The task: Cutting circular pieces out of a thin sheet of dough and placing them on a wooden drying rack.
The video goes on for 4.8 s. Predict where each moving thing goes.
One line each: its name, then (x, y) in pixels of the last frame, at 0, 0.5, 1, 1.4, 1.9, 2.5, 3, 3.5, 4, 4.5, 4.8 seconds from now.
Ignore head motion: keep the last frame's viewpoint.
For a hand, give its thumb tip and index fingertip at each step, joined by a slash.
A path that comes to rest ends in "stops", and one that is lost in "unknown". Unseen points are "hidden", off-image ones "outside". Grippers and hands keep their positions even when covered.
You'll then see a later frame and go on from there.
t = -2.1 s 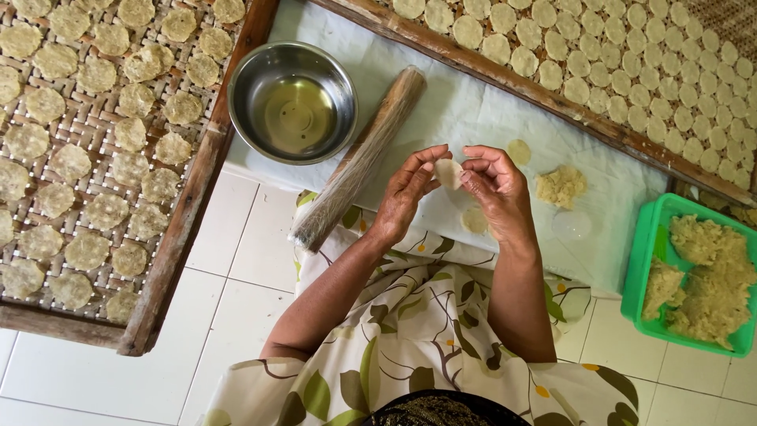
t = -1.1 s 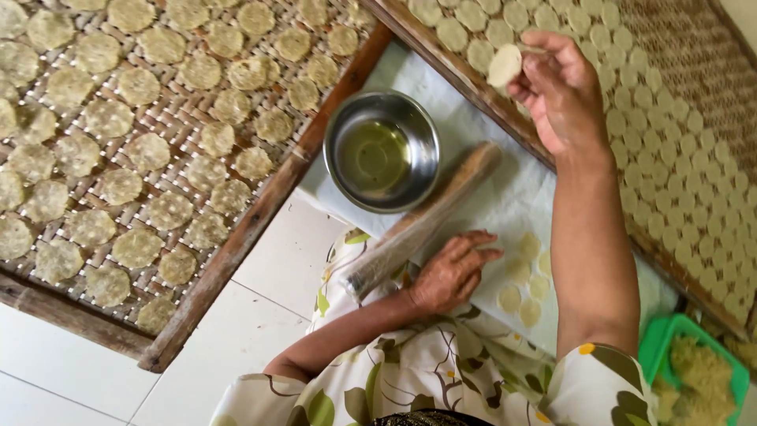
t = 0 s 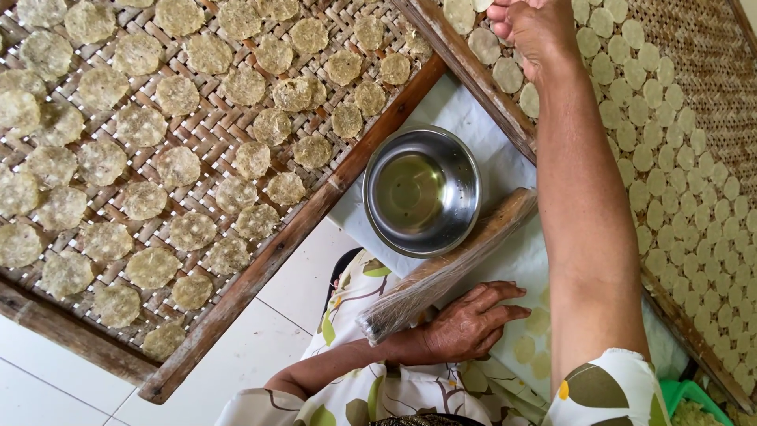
left hand: (497, 328)/(525, 313) (495, 326)/(523, 313) (497, 330)/(528, 320) (498, 336)/(531, 330) (507, 317)/(514, 314) (510, 280)/(542, 278) (507, 273)/(537, 272) (508, 272)/(535, 272) (502, 268)/(548, 278) (505, 272)/(554, 282) (506, 272)/(557, 289)
right hand: (509, 6)/outside (516, 11)/(513, 7) (569, 74)/(554, 43) (583, 311)/(584, 294) (585, 357)/(580, 349) (617, 363)/(617, 359) (610, 326)/(610, 318) (598, 284)/(603, 277) (599, 280)/(603, 272) (577, 270)/(587, 268) (577, 272)/(591, 266)

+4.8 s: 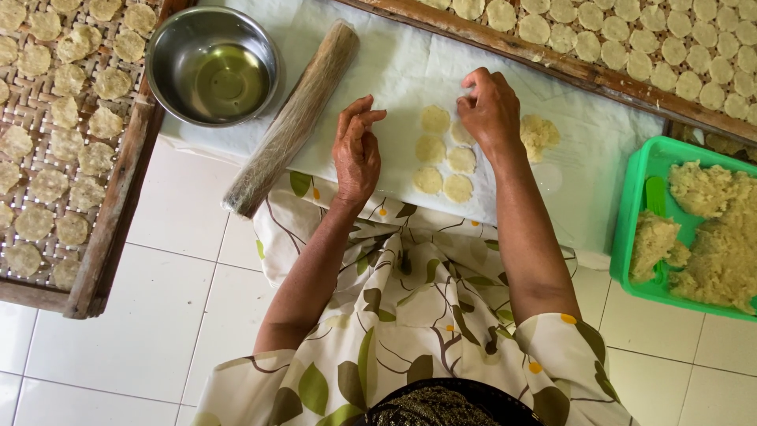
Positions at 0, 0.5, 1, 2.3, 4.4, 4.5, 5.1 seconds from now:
round dough disc: (475, 105) (470, 104) hidden (500, 109) hidden hidden hidden
left hand: (360, 130)/(364, 107) (358, 129)/(359, 106) (360, 130)/(361, 109) (359, 132)/(373, 111) (440, 158)/(456, 128) stops
right hand: (462, 101)/(468, 87) (478, 90)/(475, 80) (468, 100)/(472, 83) (509, 101)/(514, 77) outside outside unknown

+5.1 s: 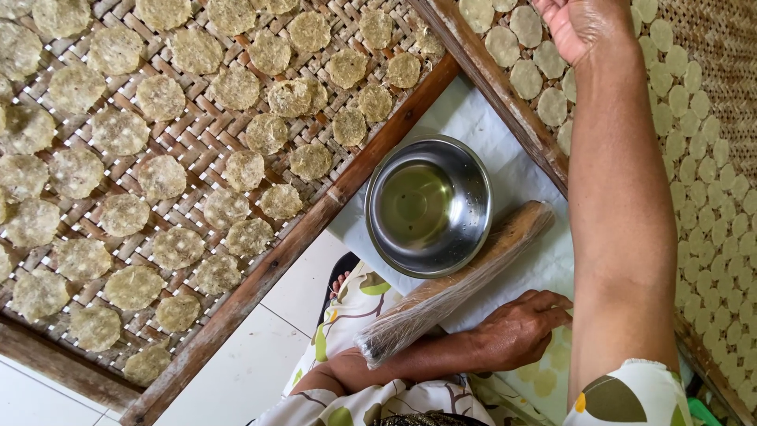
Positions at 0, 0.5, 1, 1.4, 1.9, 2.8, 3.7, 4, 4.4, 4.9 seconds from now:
round dough disc: (581, 336) (581, 336) (581, 336) (581, 336) (581, 336) (581, 336) (606, 354) (625, 368) outside (648, 421)
left hand: (543, 336)/(573, 323) (540, 338)/(573, 327) (545, 335)/(577, 324) (523, 320)/(566, 316) (512, 331)/(546, 333) (503, 318)/(533, 322) (496, 317)/(528, 320) (502, 315)/(533, 318) (566, 340)/(569, 303) (585, 365)/(593, 331)

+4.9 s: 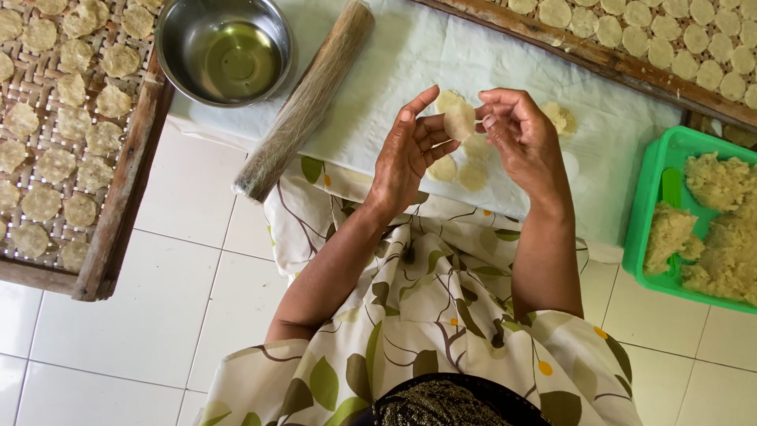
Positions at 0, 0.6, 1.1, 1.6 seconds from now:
right hand: (486, 117)/(483, 98) (481, 111)/(487, 80) (482, 104)/(465, 89) (487, 116)/(490, 86)

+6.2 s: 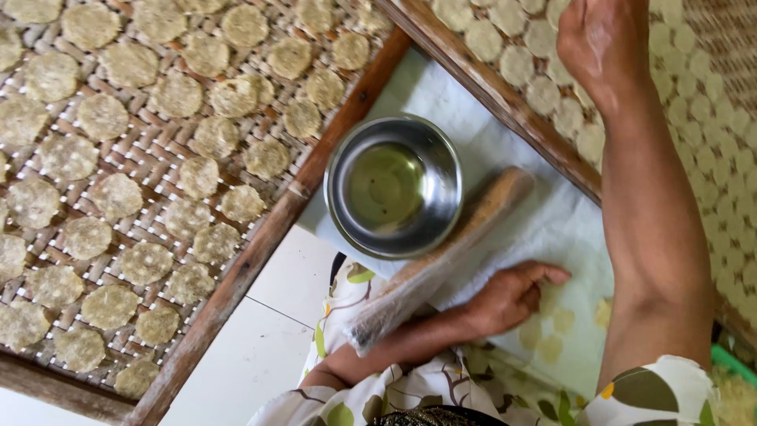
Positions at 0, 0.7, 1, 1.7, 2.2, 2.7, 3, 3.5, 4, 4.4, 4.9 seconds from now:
round dough disc: (563, 319) (563, 319) (563, 319) (563, 319) (563, 319) (567, 325) (568, 323) (598, 331) (660, 285) (620, 44) hidden
left hand: (530, 299)/(562, 277) (506, 308)/(538, 293) (495, 301)/(524, 284) (493, 292)/(525, 288) (493, 298)/(527, 290) (495, 300)/(529, 290) (495, 299)/(529, 291) (496, 299)/(529, 291) (539, 324)/(569, 317) (578, 348)/(609, 338) (570, 356)/(605, 349)

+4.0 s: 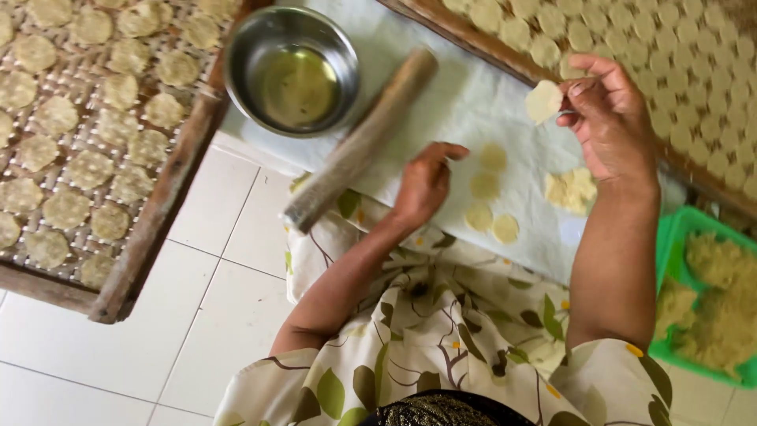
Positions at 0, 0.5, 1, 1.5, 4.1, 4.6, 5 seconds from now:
round dough disc: (543, 102) outside hidden hidden hidden hidden hidden
left hand: (439, 169)/(460, 152) (480, 183)/(507, 167) (463, 185)/(492, 170) (459, 177)/(489, 158) (464, 176)/(488, 154) (446, 180)/(476, 154) (424, 184)/(451, 165)
right hand: (577, 89)/(577, 64) outside unknown

